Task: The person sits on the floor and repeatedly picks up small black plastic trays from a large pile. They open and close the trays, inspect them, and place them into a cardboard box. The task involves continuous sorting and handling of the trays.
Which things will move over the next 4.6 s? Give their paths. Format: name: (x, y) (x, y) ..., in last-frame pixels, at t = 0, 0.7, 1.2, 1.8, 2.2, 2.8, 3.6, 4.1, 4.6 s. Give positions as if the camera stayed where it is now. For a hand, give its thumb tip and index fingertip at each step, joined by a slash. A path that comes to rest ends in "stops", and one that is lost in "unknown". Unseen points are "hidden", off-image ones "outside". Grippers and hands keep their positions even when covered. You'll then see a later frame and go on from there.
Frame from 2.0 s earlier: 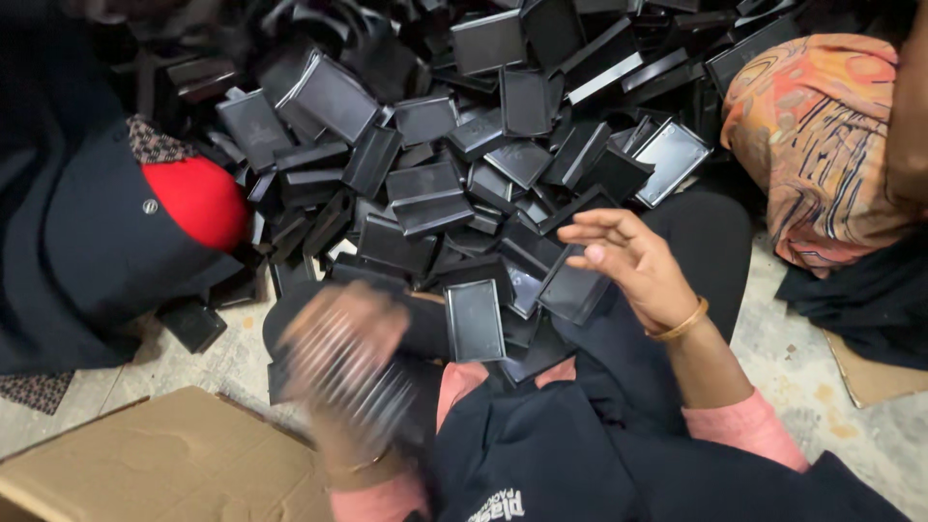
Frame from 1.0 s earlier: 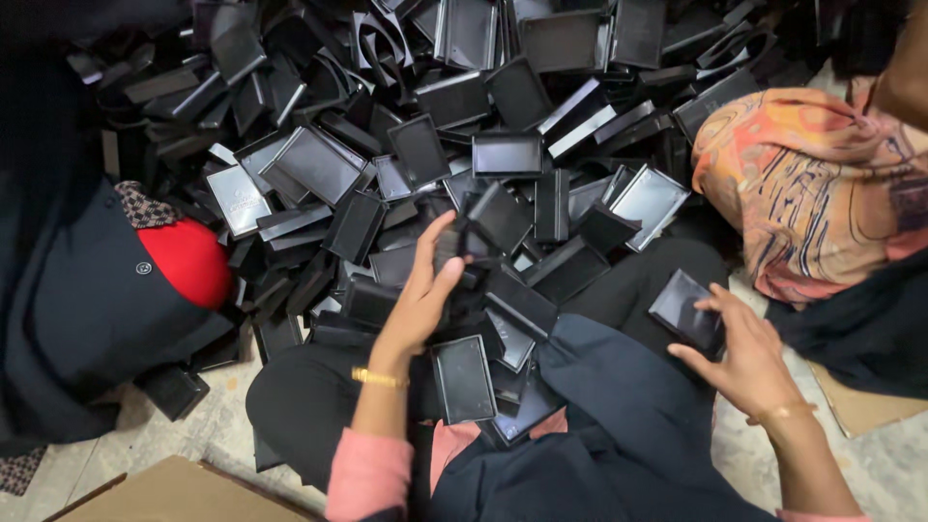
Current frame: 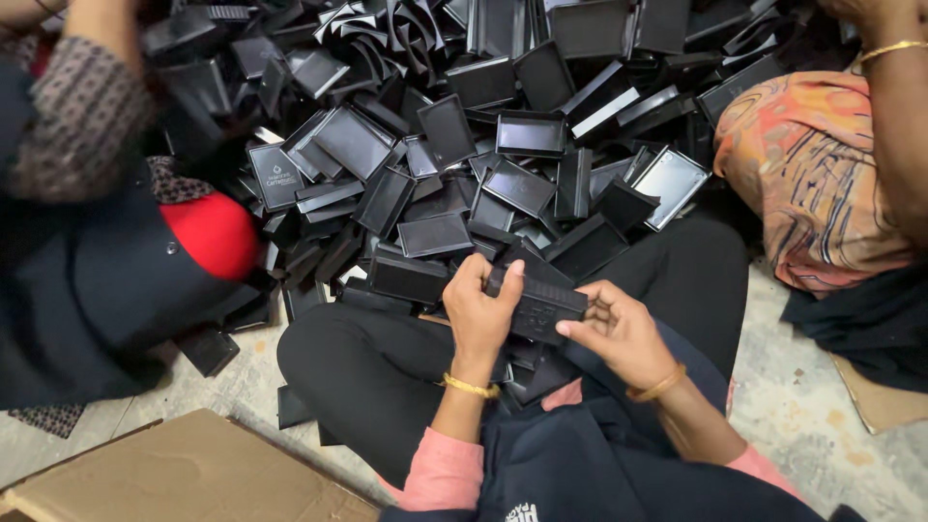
left hand: (520, 262)/(488, 285) (217, 422)/(259, 373) (541, 71)/(540, 58) (382, 15)/outside (413, 11)/outside (393, 152)/(405, 119) (227, 378)/(260, 371) (152, 276)/(156, 271) (297, 295)/(280, 281)
right hand: (570, 327)/(567, 300) (594, 258)/(575, 245) (609, 24)/(612, 8) (651, 18)/(663, 13) (587, 14)/(597, 15) (457, 143)/(428, 112) (613, 40)/(623, 36) (433, 40)/(436, 16) (396, 223)/(358, 187)

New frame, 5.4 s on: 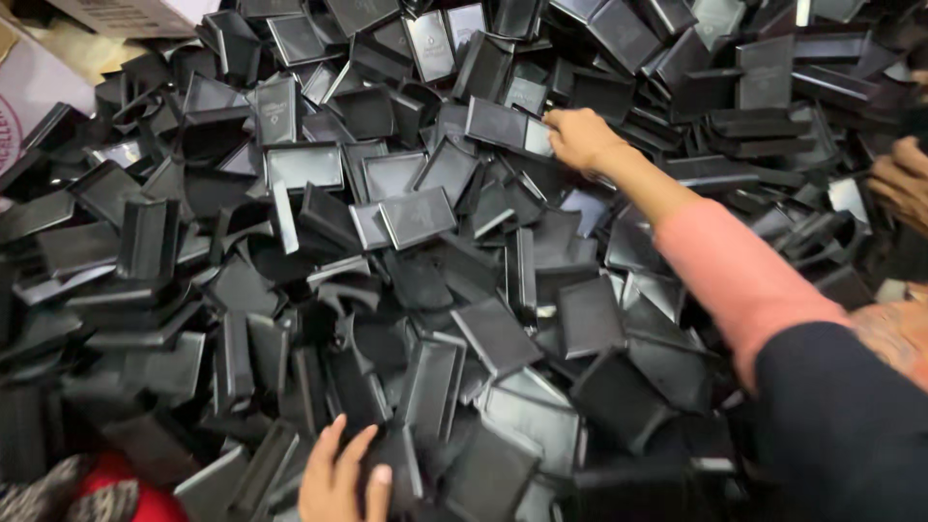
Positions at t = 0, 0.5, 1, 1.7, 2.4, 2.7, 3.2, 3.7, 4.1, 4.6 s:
black ribbed plastic case: hidden hidden hidden hidden hidden hidden (606, 68) (543, 178) (540, 250) (533, 396)
right hand: (543, 131)/(538, 119) outside (566, 1)/(584, 0) (490, 300)/(482, 296) (570, 131)/(547, 115) (599, 129)/(576, 85) (591, 116)/(598, 39) (531, 223)/(526, 156) (526, 332)/(519, 272) (523, 450)/(542, 355)

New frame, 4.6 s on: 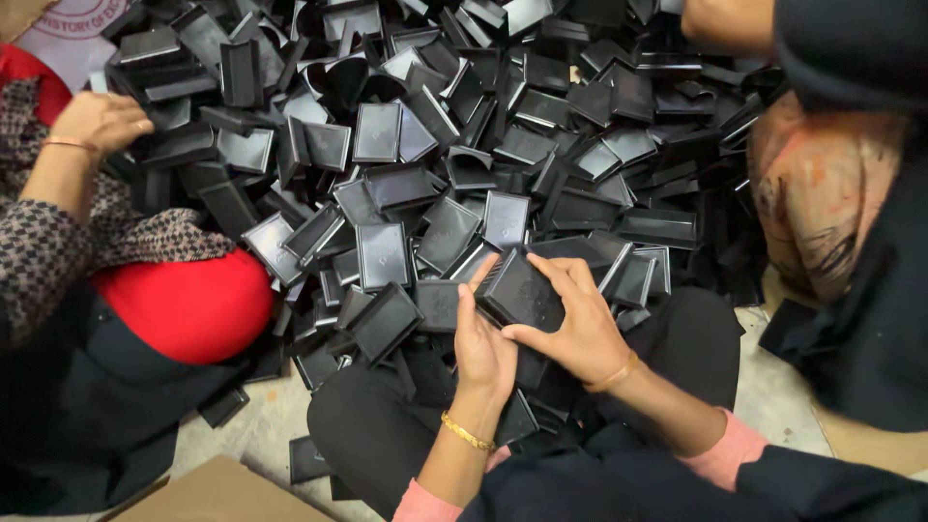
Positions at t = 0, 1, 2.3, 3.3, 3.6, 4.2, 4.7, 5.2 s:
black ribbed plastic case: hidden hidden hidden (532, 334) (505, 322) hidden hidden hidden
black ribbed plastic tray: hidden hidden hidden hidden hidden hidden (450, 243) (342, 324)
left hand: (460, 285)/(496, 256) (457, 281)/(496, 254) (414, 374)/(386, 303) (518, 302)/(506, 284) (493, 296)/(456, 308) outside/(175, 516) (462, 261)/(441, 212) (287, 337)/(309, 288)
right hand: (507, 336)/(529, 254) (528, 345)/(524, 280) (519, 284)/(511, 225) (535, 335)/(507, 313) (534, 343)/(524, 315) (553, 312)/(534, 291) (593, 340)/(574, 319) (573, 22)/(590, 20)

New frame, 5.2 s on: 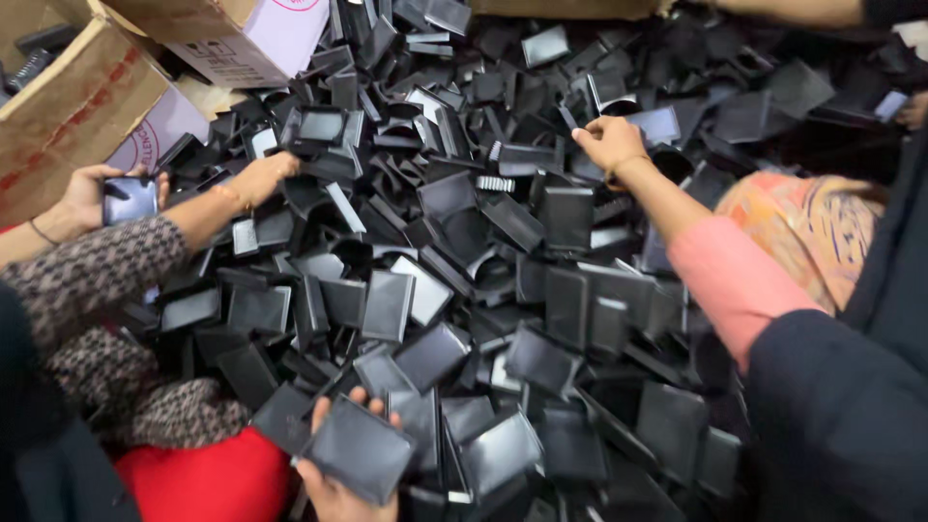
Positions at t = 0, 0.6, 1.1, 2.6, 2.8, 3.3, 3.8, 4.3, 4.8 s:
black ribbed plastic tray: (358, 449) (353, 467) (399, 395) (526, 457) (532, 461) outside hidden hidden hidden
black plastic tray lid: hidden hidden (504, 384) (543, 456) (535, 446) outside hidden hidden hidden
black ribbed plastic tray: hidden hidden hidden hidden hidden hidden (511, 325) (525, 405) (586, 465)
black plastic tray lid: hidden hidden hidden hidden hidden hidden (603, 360) (550, 398) (586, 447)
left hand: (299, 472)/(324, 409) (286, 499)/(313, 424) (344, 393)/(370, 347) (467, 437)/(485, 372) (492, 435)/(479, 434) outside (558, 335)/(535, 288) (505, 393)/(528, 345) (562, 414)/(524, 439)
right hand: (568, 130)/(583, 126) (518, 213)/(508, 204) (554, 385)/(495, 377) (569, 508)/(536, 427) (603, 454)/(548, 440) (595, 347)/(566, 313) (655, 369)/(572, 336) (558, 441)/(557, 369) (610, 494)/(607, 457)

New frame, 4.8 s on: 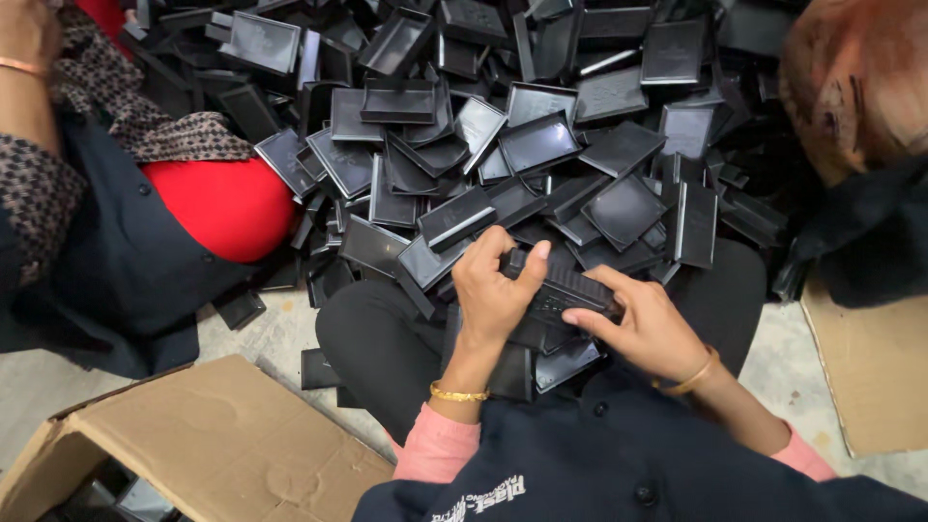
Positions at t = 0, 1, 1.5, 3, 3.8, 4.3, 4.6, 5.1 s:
black ribbed plastic case: hidden hidden (507, 376) (511, 272) (519, 255) (538, 278) (520, 293) hidden
left hand: (548, 242)/(508, 261) (509, 290)/(496, 233) (549, 390)/(510, 337) (451, 247)/(481, 203) (450, 232)/(483, 194) (509, 250)/(495, 236) (500, 279)/(468, 281) (207, 407)/(247, 371)
right hand: (573, 322)/(579, 297) (627, 232)/(613, 210) (532, 166)/(531, 143) (540, 326)/(531, 263) (542, 308)/(537, 239) (594, 283)/(539, 263) (543, 313)/(538, 282) (650, 227)/(643, 200)

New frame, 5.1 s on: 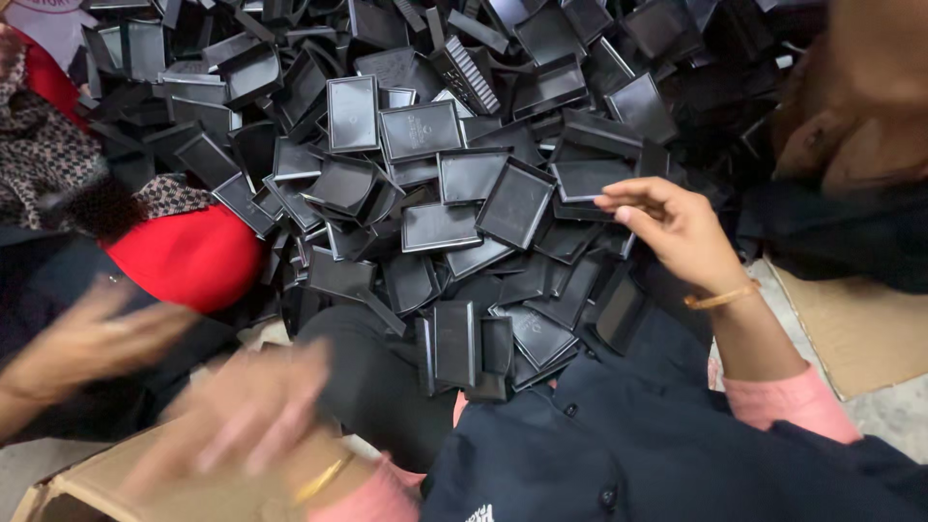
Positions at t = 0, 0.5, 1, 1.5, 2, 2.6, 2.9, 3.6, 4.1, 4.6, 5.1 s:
black ribbed plastic tray: hidden (453, 244) (501, 255) (529, 309) (415, 292) hidden hidden hidden hidden hidden hidden
black plastic tray lid: hidden (598, 225) (539, 261) (534, 298) (417, 280) hidden hidden hidden hidden hidden hidden
black ribbed plastic tray: hidden hidden hidden hidden hidden (443, 333) (477, 345) (498, 286) (521, 315) (506, 304) hidden
black plastic tray lid: hidden hidden hidden hidden hidden (481, 351) (574, 236) (537, 276) (526, 300) (510, 286) hidden
left hand: (202, 455)/(236, 413) (453, 240)/(447, 216) (463, 243)/(498, 192) (488, 252)/(484, 267) (365, 280)/(354, 260) (460, 339)/(426, 307) (474, 335)/(471, 301) (462, 253)/(482, 213) (492, 265)/(480, 276) (491, 296)/(476, 275) (335, 394)/(353, 358)
right hand: (619, 212)/(608, 187) (628, 258)/(585, 193) (551, 290)/(562, 207) (549, 311)/(522, 298) (574, 263)/(551, 221) (509, 351)/(466, 340) (601, 265)/(612, 229) (546, 298)/(546, 237) (541, 317)/(523, 309) (534, 312)/(535, 287) (478, 109)/(498, 63)

